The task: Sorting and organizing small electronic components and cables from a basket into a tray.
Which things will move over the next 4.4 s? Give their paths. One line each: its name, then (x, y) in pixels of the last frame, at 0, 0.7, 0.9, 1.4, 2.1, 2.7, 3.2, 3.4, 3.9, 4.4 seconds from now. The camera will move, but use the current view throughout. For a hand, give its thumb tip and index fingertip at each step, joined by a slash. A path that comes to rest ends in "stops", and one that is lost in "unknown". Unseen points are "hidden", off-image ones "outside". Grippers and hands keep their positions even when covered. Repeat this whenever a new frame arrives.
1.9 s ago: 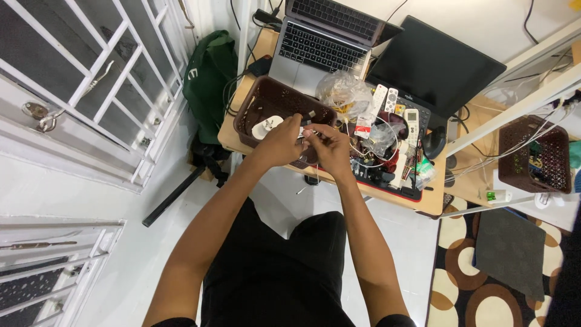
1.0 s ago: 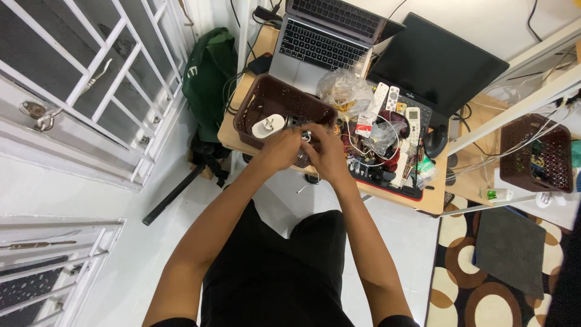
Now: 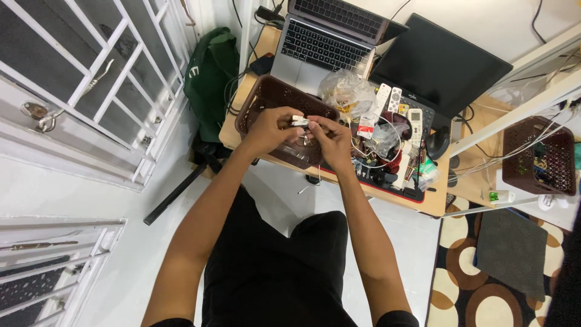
bundle of short black and white cables: (300, 122) (247, 101) (230, 102) (229, 106) (318, 112) (325, 123) (321, 126) (322, 127) (318, 140) (328, 130)
left hand: (300, 133)/(301, 120) (245, 103)/(242, 96) (218, 107)/(216, 101) (216, 110)/(215, 105) (293, 115)/(292, 110) (317, 124)/(318, 117) (316, 125)/(316, 119) (315, 122)/(312, 118) (314, 135)/(305, 133) (322, 128)/(320, 129)
right hand: (310, 125)/(309, 117) (254, 103)/(250, 93) (248, 96)/(249, 86) (255, 102)/(252, 94) (348, 105)/(344, 98) (336, 118)/(335, 110) (321, 134)/(319, 114) (322, 132)/(320, 116) (320, 144)/(315, 131) (326, 137)/(323, 123)

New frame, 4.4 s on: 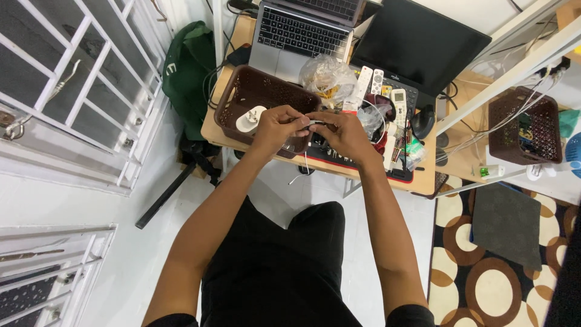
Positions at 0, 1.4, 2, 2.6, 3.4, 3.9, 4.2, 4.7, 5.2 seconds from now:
bundle of short black and white cables: (313, 123) (300, 109) (304, 114) (305, 115) (300, 117) (302, 119) (304, 122) stops
left hand: (307, 121)/(305, 121) (286, 104)/(283, 105) (291, 109)/(288, 112) (295, 113)/(292, 114) (288, 111)/(288, 112) (293, 113)/(294, 113) (297, 117)/(297, 118) (299, 120)/(298, 121) (297, 122)/(298, 122)
right hand: (312, 129)/(308, 115) (310, 127)/(309, 121) (312, 129)/(313, 128) (310, 118)/(312, 107) (316, 120)/(315, 110) (306, 126)/(312, 104) (304, 128)/(311, 100) (305, 134)/(305, 104) (301, 129)/(300, 116)

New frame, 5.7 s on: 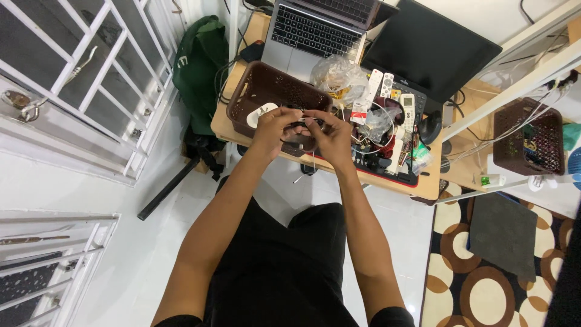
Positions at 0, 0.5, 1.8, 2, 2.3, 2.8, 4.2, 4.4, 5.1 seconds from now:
bundle of short black and white cables: (301, 123) (302, 116) (303, 123) (301, 128) (303, 127) (299, 126) (253, 101) (253, 104) (262, 101)
left hand: (297, 114)/(298, 114) (284, 111)/(294, 107) (298, 129)/(307, 100) (299, 140)/(306, 111) (298, 137)/(304, 118) (292, 131)/(296, 121) (253, 102)/(252, 97) (253, 104)/(251, 100) (258, 103)/(258, 97)
right hand: (307, 121)/(305, 114) (313, 116)/(310, 111) (308, 121)/(305, 116) (308, 123)/(305, 120) (306, 122)/(302, 118) (305, 126)/(300, 119) (297, 122)/(291, 120) (291, 126)/(293, 130) (295, 113)/(293, 116)

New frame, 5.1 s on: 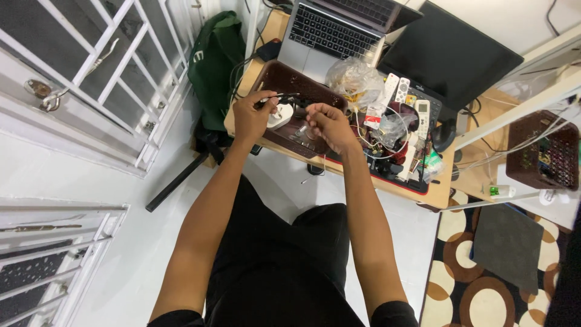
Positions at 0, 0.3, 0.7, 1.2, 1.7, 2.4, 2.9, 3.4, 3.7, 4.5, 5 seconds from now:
bundle of short black and white cables: (281, 98) (290, 100) (300, 106) (311, 112) (312, 105) (300, 81) (307, 96) (311, 105) (299, 97) (313, 106) (314, 119)
small rubber band: (310, 115) (320, 114) (330, 114) (317, 114) (318, 111) (318, 110) (319, 106) (313, 113) (312, 114) (323, 115) (315, 121)
left hand: (276, 99)/(276, 94) (287, 102)/(286, 97) (297, 107)/(296, 102) (310, 111)/(312, 107) (310, 104)/(311, 98) (290, 87)/(291, 83) (297, 96)/(299, 89) (314, 106)/(313, 98) (299, 97)/(298, 93) (305, 106)/(306, 98) (316, 116)/(318, 109)
right hand: (311, 113)/(309, 115) (323, 112)/(320, 99) (331, 113)/(336, 95) (309, 118)/(333, 83) (310, 113)/(322, 91) (342, 117)/(336, 132) (341, 107)/(336, 87) (304, 120)/(313, 96) (318, 121)/(327, 114) (337, 122)/(344, 98) (310, 125)/(315, 105)

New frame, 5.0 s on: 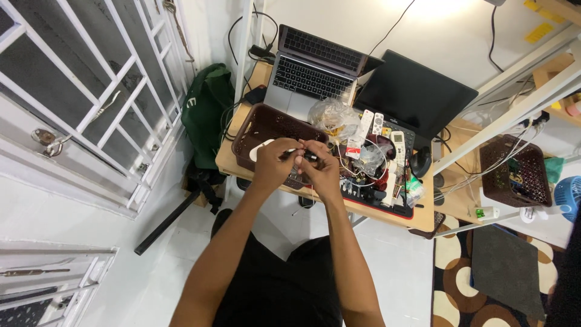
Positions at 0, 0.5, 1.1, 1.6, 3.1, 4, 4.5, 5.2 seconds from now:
bundle of short black and white cables: (299, 154) (284, 138) (288, 145) (282, 144) (301, 162) (351, 162) (444, 213) (466, 212)
left hand: (300, 153)/(301, 146) (285, 138)/(284, 133) (290, 144)/(290, 141) (280, 143)/(279, 141) (298, 165)/(303, 158) (348, 164)/(352, 141) (437, 207)/(437, 196) (461, 209)/(458, 204)
right hand: (296, 161)/(300, 142) (294, 163)/(297, 155) (298, 152)/(301, 147) (298, 163)/(295, 160) (306, 161)/(308, 149) (362, 169)/(359, 163) (461, 220)/(459, 212) (483, 220)/(482, 215)

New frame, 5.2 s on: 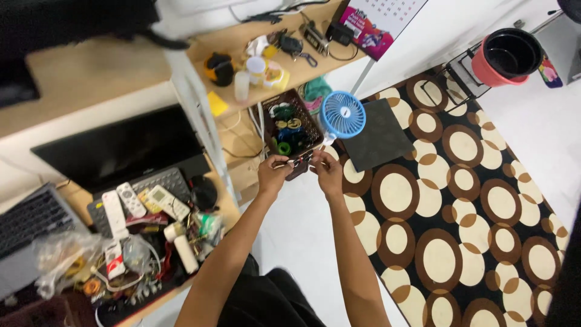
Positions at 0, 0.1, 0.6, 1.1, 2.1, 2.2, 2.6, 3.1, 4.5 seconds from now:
bundle of short black and white cables: (299, 162) (300, 156) (294, 143) (292, 147) hidden hidden hidden hidden hidden
long white cable: (127, 288) (127, 288) (127, 288) (127, 288) (127, 288) (127, 288) (127, 288) (111, 295) (120, 280)
left hand: (292, 164)/(288, 159) (293, 158)/(289, 154) (282, 140)/(286, 135) (277, 150)/(281, 142) (80, 271)/(79, 264) (47, 289)/(49, 285) (64, 318)/(64, 317) (88, 324)/(85, 322) (141, 272)/(138, 262)
right hand: (315, 158)/(314, 152) (314, 153)/(315, 144) (303, 138)/(302, 132) (302, 138)/(305, 138) (128, 258)/(131, 253) (119, 267)/(123, 260) (94, 287)/(97, 281) (122, 281)/(120, 275) (138, 243)/(138, 238)

